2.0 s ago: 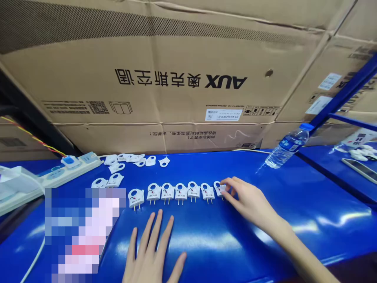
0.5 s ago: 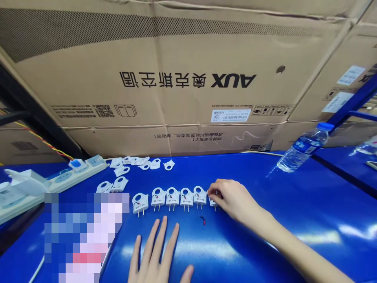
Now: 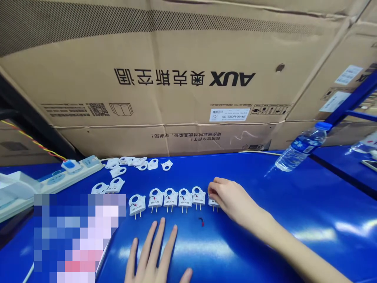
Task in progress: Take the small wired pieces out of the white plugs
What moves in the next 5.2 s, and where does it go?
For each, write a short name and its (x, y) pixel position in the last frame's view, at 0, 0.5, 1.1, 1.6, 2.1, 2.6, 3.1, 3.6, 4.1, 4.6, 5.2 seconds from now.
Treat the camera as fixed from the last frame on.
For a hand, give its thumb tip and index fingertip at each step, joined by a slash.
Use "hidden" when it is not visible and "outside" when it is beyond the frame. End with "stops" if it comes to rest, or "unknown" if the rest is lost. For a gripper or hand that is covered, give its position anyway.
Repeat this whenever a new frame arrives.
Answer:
small red-and-black wired piece: (211, 195) (211, 195) (208, 194) (208, 191) (207, 218) (207, 218) (207, 218) (207, 218) (207, 218) (207, 218) hidden
small red-and-black wired piece: (196, 196) (196, 196) (196, 196) (196, 196) (196, 196) (196, 194) (198, 214) (193, 224) stops
small red-and-black wired piece: (183, 197) (183, 197) (183, 197) (183, 197) (183, 197) (183, 197) (183, 197) (184, 196) (184, 194) (194, 198) hidden
right hand: (213, 191)/(212, 198) (213, 189)/(212, 194) (210, 191)/(211, 197) (208, 189)/(209, 194) (201, 197)/(198, 199) (196, 194)/(195, 195) (200, 208)/(199, 214) (186, 191)/(185, 193) (187, 195)/(184, 197) (195, 200)/(193, 201) (185, 198)/(183, 199)

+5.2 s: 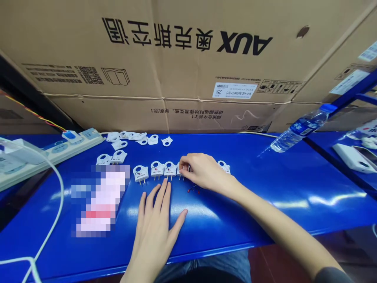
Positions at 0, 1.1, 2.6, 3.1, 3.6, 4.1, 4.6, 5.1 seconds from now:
small red-and-black wired piece: (156, 168) (156, 168) (154, 167) (158, 166) (176, 177) hidden hidden hidden
small red-and-black wired piece: (139, 173) (139, 173) (139, 173) (139, 173) (139, 173) (138, 171) (138, 169) (182, 186)
left hand: (184, 209)/(171, 182) (183, 208)/(174, 181) (182, 206)/(168, 182) (182, 207)/(168, 183) (170, 199)/(157, 183) (168, 199)/(154, 184) (169, 200)/(155, 183) (169, 200)/(152, 180)
right hand: (184, 169)/(182, 170) (171, 161)/(170, 165) (156, 165)/(154, 168) (163, 164)/(160, 167) (180, 178)/(176, 179) (142, 166)/(136, 167) (141, 164)/(141, 168) (173, 163)/(171, 167)

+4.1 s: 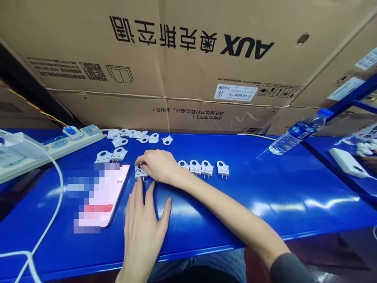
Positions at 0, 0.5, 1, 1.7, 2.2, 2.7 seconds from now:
small red-and-black wired piece: (138, 168) (138, 167) (182, 184) stops
left hand: (168, 197)/(154, 182) (168, 198)/(154, 181) (169, 197)/(152, 177) (164, 193)/(145, 173) (175, 200)/(171, 188) (181, 202)/(183, 189)
right hand: (142, 163)/(136, 165) (142, 161)/(141, 166) (174, 161)/(172, 165) (206, 196)/(204, 184) (192, 191)/(187, 180) (192, 196)/(184, 186)

